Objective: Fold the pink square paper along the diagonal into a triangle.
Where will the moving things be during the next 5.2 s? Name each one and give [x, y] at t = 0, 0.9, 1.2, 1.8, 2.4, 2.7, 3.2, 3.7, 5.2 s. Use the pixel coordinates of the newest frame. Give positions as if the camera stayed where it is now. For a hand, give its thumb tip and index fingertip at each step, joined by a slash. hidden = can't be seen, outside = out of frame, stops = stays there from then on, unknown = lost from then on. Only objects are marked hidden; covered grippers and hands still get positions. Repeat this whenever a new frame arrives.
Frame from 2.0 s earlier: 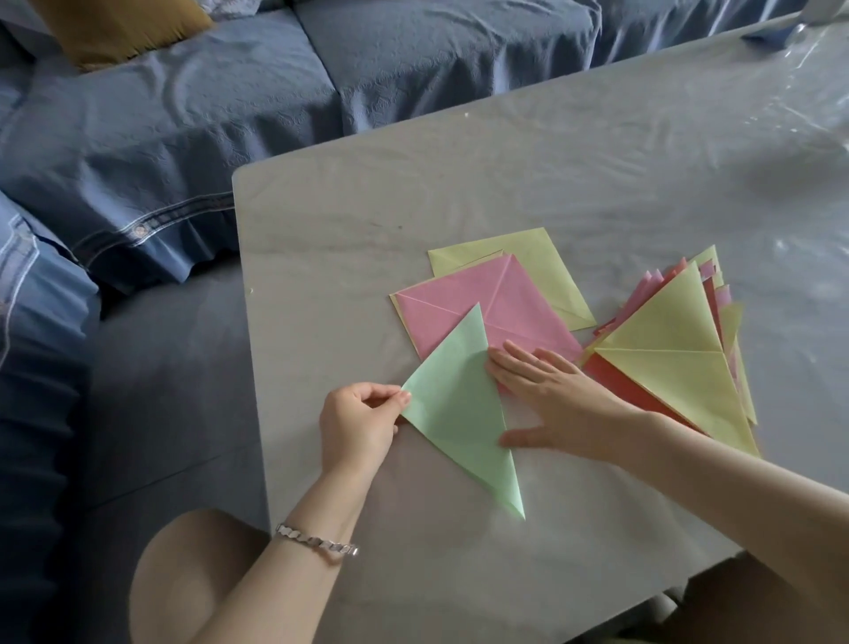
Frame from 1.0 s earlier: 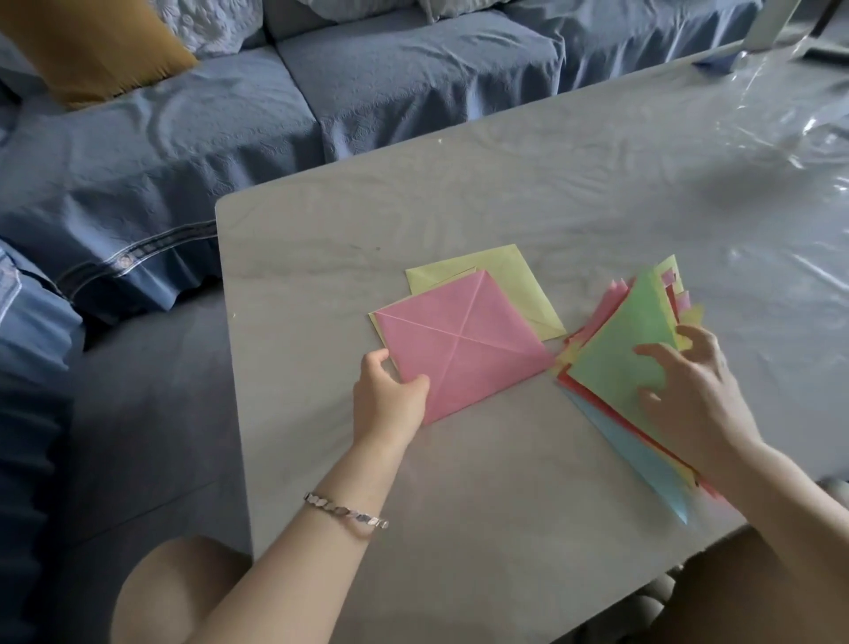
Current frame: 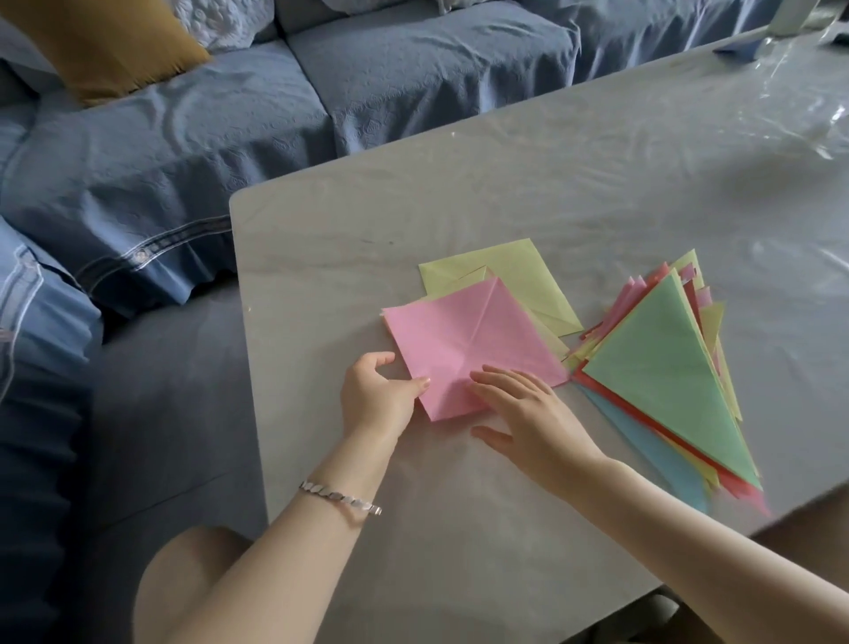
pink square paper: [467, 345] [443, 407] [455, 417] [471, 430] [468, 448] [484, 467] [457, 413] [459, 410] [466, 418]
left hand: [433, 379]/[399, 353] [408, 382]/[412, 380] [422, 383]/[437, 386] [455, 375]/[461, 343] [457, 381]/[463, 366] [467, 413]/[482, 412] [413, 407]/[417, 412] stops
right hand: [476, 447]/[469, 395] [493, 404]/[489, 400] [492, 378]/[490, 375] [497, 378]/[494, 363] [493, 386]/[491, 380] [472, 396]/[461, 400] [481, 426]/[472, 438] [484, 387]/[475, 370] [519, 533]/[497, 397]

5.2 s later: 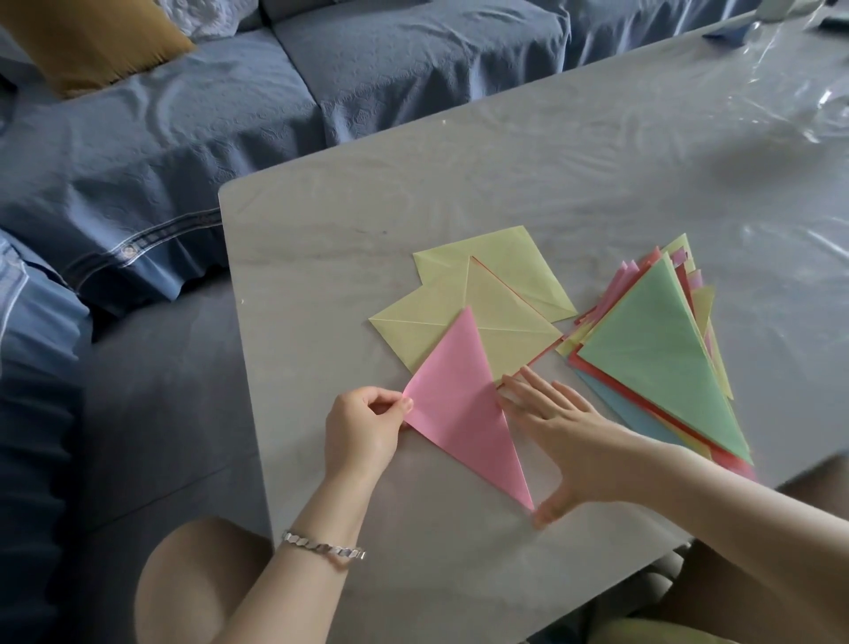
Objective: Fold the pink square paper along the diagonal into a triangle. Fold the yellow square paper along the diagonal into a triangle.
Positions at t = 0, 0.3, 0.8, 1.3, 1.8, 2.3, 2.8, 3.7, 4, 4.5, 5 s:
pink square paper: [464, 402] [492, 377] [652, 319] [669, 336] stops
yellow square paper: [459, 305] [459, 305] [459, 305] [481, 322] [452, 339] [422, 367] [434, 400] [487, 388] [495, 386] [511, 403] [510, 410]
left hand: [409, 398]/[410, 401] [429, 381]/[427, 383] [420, 357]/[393, 335] [433, 341]/[398, 333] [400, 367]/[395, 365] [386, 391]/[385, 395] [387, 376]/[385, 370] [470, 361]/[476, 332] [473, 358]/[476, 333] [479, 356]/[476, 334] [475, 356]/[482, 352]
right hand: [519, 515]/[494, 383] [489, 398]/[495, 329] [658, 382]/[646, 344] [476, 404]/[468, 357] [452, 437]/[452, 382] [450, 433]/[436, 424] [477, 458]/[466, 455] [498, 374]/[509, 361] [502, 360]/[506, 349] stops

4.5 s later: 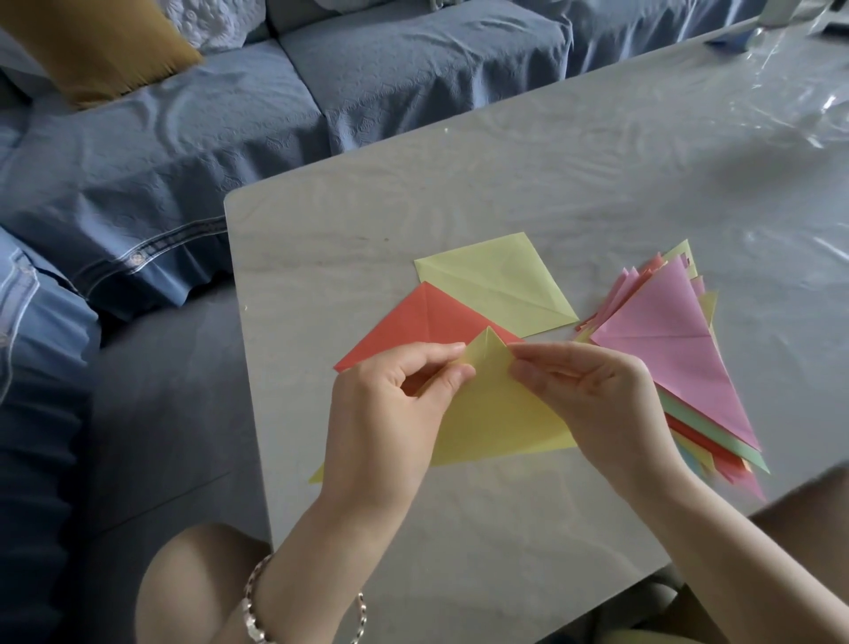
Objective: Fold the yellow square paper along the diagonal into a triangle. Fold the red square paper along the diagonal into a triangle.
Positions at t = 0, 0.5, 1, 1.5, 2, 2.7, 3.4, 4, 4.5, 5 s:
yellow square paper: [488, 412] [490, 418] [488, 428] [491, 450] [450, 396] [450, 402] [449, 404] [534, 350] [651, 353] [651, 353]
red square paper: [426, 325] [426, 325] [426, 325] [426, 325] [426, 325] [426, 325] [426, 325] [426, 325] [433, 358] [429, 361]
left hand: [475, 363]/[472, 341] [471, 363]/[477, 359] [471, 373]/[475, 373] [452, 384]/[465, 390] [396, 397]/[399, 395] [396, 399]/[400, 398] [395, 396]/[397, 397] [420, 366]/[423, 374] [391, 359]/[340, 335] [393, 387]/[384, 384]
right hand: [502, 366]/[505, 355] [501, 367]/[503, 355] [500, 373]/[497, 362] [474, 377]/[463, 373] [485, 416]/[482, 428] [455, 322]/[451, 308] [487, 493]/[485, 371] [540, 376]/[530, 340] [570, 403]/[556, 363] [480, 463]/[458, 391]

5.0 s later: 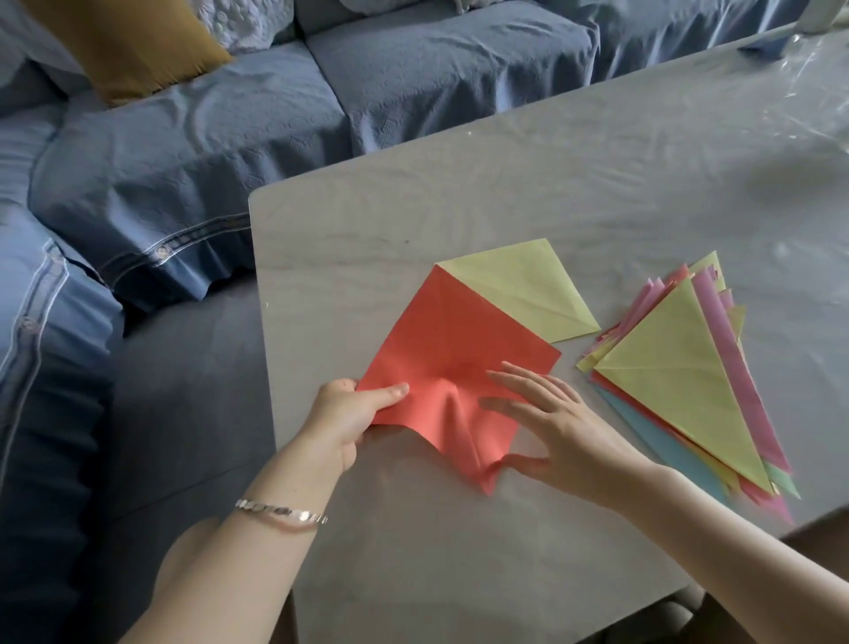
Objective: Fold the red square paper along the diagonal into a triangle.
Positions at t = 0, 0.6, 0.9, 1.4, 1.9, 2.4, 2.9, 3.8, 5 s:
red square paper: [454, 368] [467, 424] [468, 413] [500, 413] [507, 430] [506, 431] [488, 465] [475, 409] [480, 415]
left hand: [410, 390]/[401, 387] [434, 381]/[411, 356] [428, 366]/[430, 368] [478, 358]/[482, 340] [491, 384]/[491, 347] [488, 380]/[492, 356] [485, 395]/[491, 370] [419, 403]/[420, 401] [419, 403]/[421, 400]
right hand: [496, 471]/[476, 397] [513, 476]/[495, 475] [516, 453]/[497, 446] [516, 389]/[522, 395] [522, 383]/[526, 359] [520, 383]/[518, 372] [503, 402]/[493, 400] [508, 405]/[509, 419] [512, 475]/[505, 374]

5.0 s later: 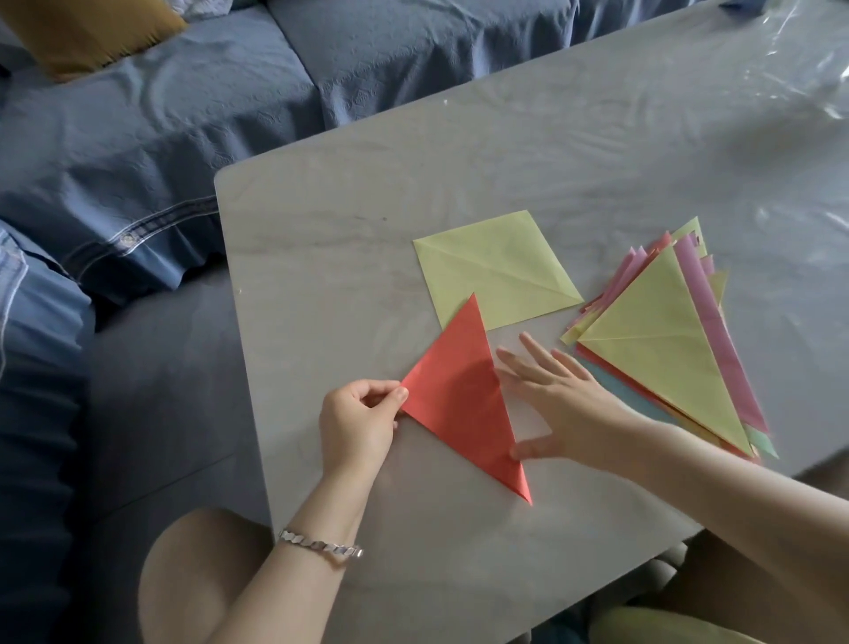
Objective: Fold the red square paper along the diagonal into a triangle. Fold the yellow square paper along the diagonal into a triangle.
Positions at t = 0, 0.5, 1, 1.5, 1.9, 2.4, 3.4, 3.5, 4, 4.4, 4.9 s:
red square paper: [464, 394] [488, 374] [632, 325] [659, 337] stops
yellow square paper: [495, 270] [495, 270] [495, 270] [502, 263] [442, 351] [446, 382] [501, 427] [500, 430] [501, 424] stops
left hand: [403, 384]/[404, 382] [417, 378]/[420, 377] [464, 314]/[431, 300] [460, 321]/[450, 321] [391, 395]/[382, 400] [401, 340]/[405, 339] [476, 380]/[480, 352] [476, 378]/[478, 358] [471, 376]/[482, 362] [469, 374]/[485, 350] [468, 376]/[484, 361]
right hand: [498, 451]/[488, 352] [480, 419]/[484, 326] [629, 368]/[629, 315] [543, 346]/[518, 295] [514, 406]/[493, 392] [513, 445]/[498, 439] [497, 378]/[502, 355] [500, 374]/[504, 364] [509, 362]/[507, 342] [507, 363]/[511, 356] [510, 365]/[510, 362]

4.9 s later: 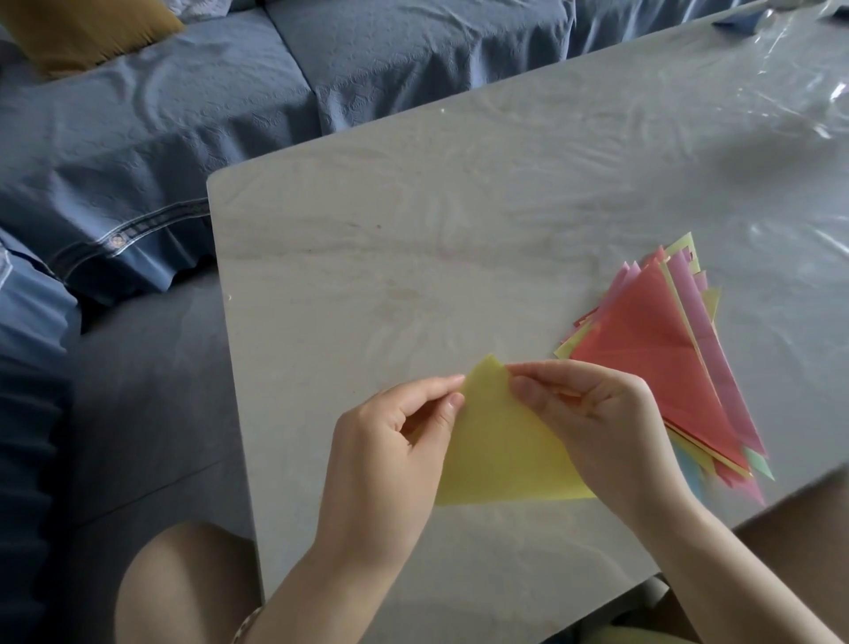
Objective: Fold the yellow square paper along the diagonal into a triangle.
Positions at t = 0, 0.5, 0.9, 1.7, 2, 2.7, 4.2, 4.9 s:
yellow square paper: [495, 446] [490, 458] [446, 393] [453, 405] [453, 407] [453, 410] [430, 371] [448, 364]
left hand: [460, 393]/[478, 379] [485, 396]/[493, 398] [396, 386]/[389, 379] [389, 388]/[381, 383] [389, 390]/[381, 385] [385, 388]/[382, 381] [380, 472]/[374, 457] [374, 414]/[375, 417]
right hand: [504, 383]/[504, 382] [472, 399]/[463, 393] [447, 423]/[439, 421] [473, 320]/[463, 302] [474, 328]/[465, 301] [491, 540]/[490, 385] [528, 377]/[537, 361] [638, 361]/[669, 317]

